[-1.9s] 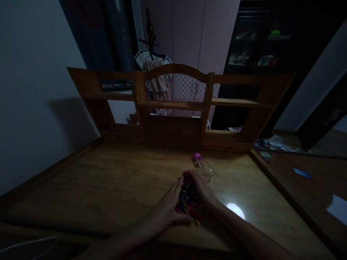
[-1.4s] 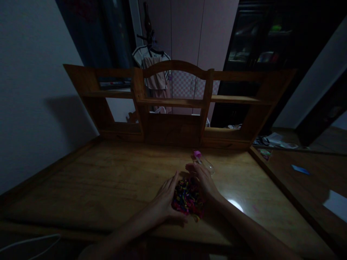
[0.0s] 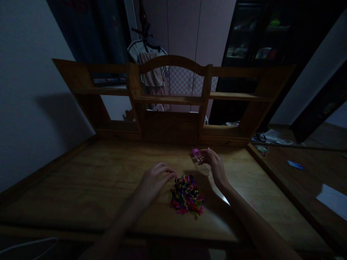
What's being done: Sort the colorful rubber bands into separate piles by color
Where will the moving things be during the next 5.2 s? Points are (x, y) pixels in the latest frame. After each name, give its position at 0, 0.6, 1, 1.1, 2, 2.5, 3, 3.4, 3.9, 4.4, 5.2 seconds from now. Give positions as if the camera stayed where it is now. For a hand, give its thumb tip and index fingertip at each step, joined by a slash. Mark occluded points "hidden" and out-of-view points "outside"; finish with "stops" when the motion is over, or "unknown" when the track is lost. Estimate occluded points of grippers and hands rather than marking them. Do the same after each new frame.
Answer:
pink rubber band: (176, 178) (138, 152) hidden hidden hidden hidden hidden hidden hidden hidden hidden
black rubber band: hidden (170, 179) (169, 180) (171, 179) (121, 185) stops
dark brown rubber band: hidden hidden hidden hidden hidden (178, 180) (161, 158) (163, 157) (169, 159) (146, 171) (130, 176)
yellow rubber band: hidden hidden hidden hidden hidden hidden hidden hidden hidden (183, 178) (161, 155)
left hand: (175, 174)/(174, 176) (143, 153)/(142, 154) (173, 181)/(175, 174) (170, 179)/(174, 173) (158, 176)/(158, 172) (178, 179)/(178, 179) (163, 152)/(163, 153) (171, 171)/(172, 169) (168, 164)/(173, 161) (147, 170)/(146, 172) (136, 195)/(144, 189)
right hand: (210, 150)/(200, 152) (203, 154)/(196, 158) (201, 156)/(195, 160) (201, 156)/(195, 160) (191, 167)/(187, 165) (188, 180)/(183, 180) (190, 173)/(184, 176) (189, 181)/(182, 179) (189, 180)/(185, 180) (190, 180)/(185, 178) (165, 159)/(161, 157)

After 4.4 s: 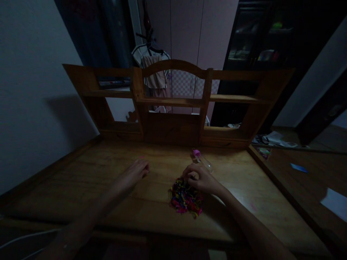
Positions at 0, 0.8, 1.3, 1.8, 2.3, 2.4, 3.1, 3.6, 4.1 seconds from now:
dark brown rubber band: (148, 170) (135, 178) (125, 184) stops
yellow rubber band: (183, 178) (160, 155) hidden hidden hidden hidden hidden hidden hidden
blue rubber band: hidden hidden hidden (183, 178) (156, 188) stops
orange-red rubber band: hidden hidden hidden hidden hidden hidden hidden (183, 169) (183, 158)
left hand: (149, 170)/(148, 172) (138, 193)/(145, 187) (148, 196)/(154, 192) (149, 190)/(153, 193) (144, 189)/(149, 189) (141, 190)/(145, 189) (159, 194)/(165, 191) (172, 197)/(173, 182) (172, 197)/(172, 182)
right hand: (190, 179)/(185, 178) (166, 159)/(162, 157) (183, 177)/(174, 176) (183, 175)/(178, 175) (173, 168)/(167, 166) (183, 166)/(178, 163) (179, 175)/(177, 175) (184, 169)/(183, 170) (186, 159)/(184, 158)

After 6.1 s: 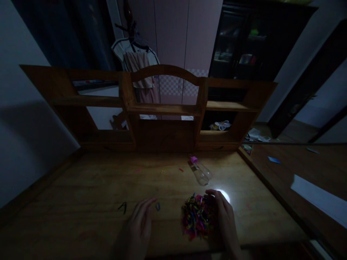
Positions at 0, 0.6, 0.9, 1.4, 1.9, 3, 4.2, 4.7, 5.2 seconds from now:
yellow rubber band: hidden (186, 202) (183, 202) (165, 177) hidden (164, 172) hidden hidden hidden
yellow rubber band: hidden hidden hidden hidden hidden (196, 204) (161, 173) stops
left hand: (152, 209)/(156, 201) (182, 209)/(188, 203) (180, 206)/(185, 203) (163, 179)/(167, 177) (162, 181)/(171, 175) (173, 224)/(180, 230) (173, 229)/(182, 234) (174, 227)/(183, 233) (176, 221)/(182, 225)
right hand: (217, 195)/(209, 191) (214, 196)/(207, 192) (215, 196)/(208, 191) (212, 196)/(206, 192) (209, 199)/(204, 197) (202, 204)/(199, 202) (188, 169)/(183, 168) (212, 214)/(203, 207) (209, 212)/(206, 210)

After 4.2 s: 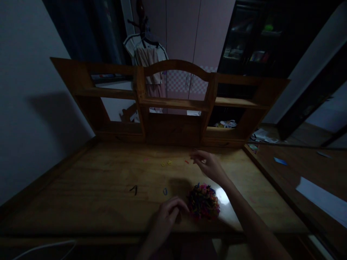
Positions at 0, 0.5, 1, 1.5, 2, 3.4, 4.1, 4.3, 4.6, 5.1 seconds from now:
yellow rubber band: hidden hidden (210, 193) (201, 196) (168, 162) hidden hidden hidden hidden hidden
yellow rubber band: hidden hidden hidden hidden hidden (202, 189) (167, 163) stops
left hand: (180, 209)/(188, 214) (181, 208)/(188, 213) (182, 203)/(188, 206) (198, 194)/(199, 194) (169, 165)/(171, 164) (202, 190)/(200, 189) (168, 164)/(169, 162) (180, 180)/(184, 177) (187, 193)/(187, 193) (185, 192)/(187, 192)
right hand: (195, 158)/(190, 157) (215, 201)/(207, 194) (213, 197)/(211, 196) (208, 199)/(206, 193) (227, 192)/(222, 190) (222, 197)/(218, 200) stops

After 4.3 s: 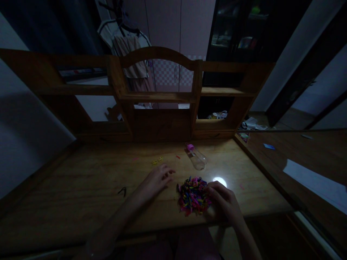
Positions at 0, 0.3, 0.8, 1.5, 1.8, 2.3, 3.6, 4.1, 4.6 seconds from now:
black rubber band: (178, 188) (177, 189) (176, 189) (176, 191) (174, 191) (120, 192) stops
black rubber band: hidden hidden hidden hidden hidden hidden (180, 185) (178, 184) (188, 188)
left hand: (170, 177)/(174, 173) (177, 189)/(178, 189) (175, 188)/(178, 188) (176, 192)/(178, 195) (170, 191)/(172, 190) (119, 193)/(117, 191) (178, 191)/(184, 184) (179, 185)/(179, 184) (187, 186)/(186, 184)
right hand: (211, 190)/(208, 193) (211, 190)/(208, 193) (211, 191)/(208, 193) (211, 190)/(208, 193) (211, 190)/(208, 193) (213, 191)/(210, 194) (213, 190)/(210, 195) (215, 189)/(212, 191) (193, 193)/(191, 185)

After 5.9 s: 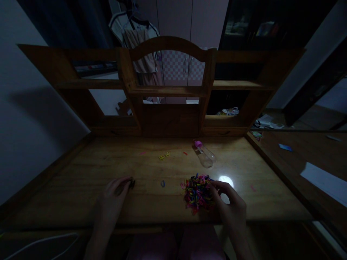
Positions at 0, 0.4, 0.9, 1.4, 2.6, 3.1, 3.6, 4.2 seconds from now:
yellow rubber band: (208, 183) (205, 184) (198, 192) (166, 155) (165, 157) hidden hidden hidden
left hand: (129, 183)/(131, 180) (148, 187)/(148, 181) (194, 195)/(199, 195) (167, 155)/(168, 155) (186, 194)/(188, 197) stops
right hand: (214, 188)/(214, 185) (209, 190)/(211, 183) (203, 200)/(202, 186) (222, 192)/(222, 181) (214, 191)/(208, 189) (217, 193)/(210, 186) (216, 193)/(210, 190) (215, 190)/(212, 187)

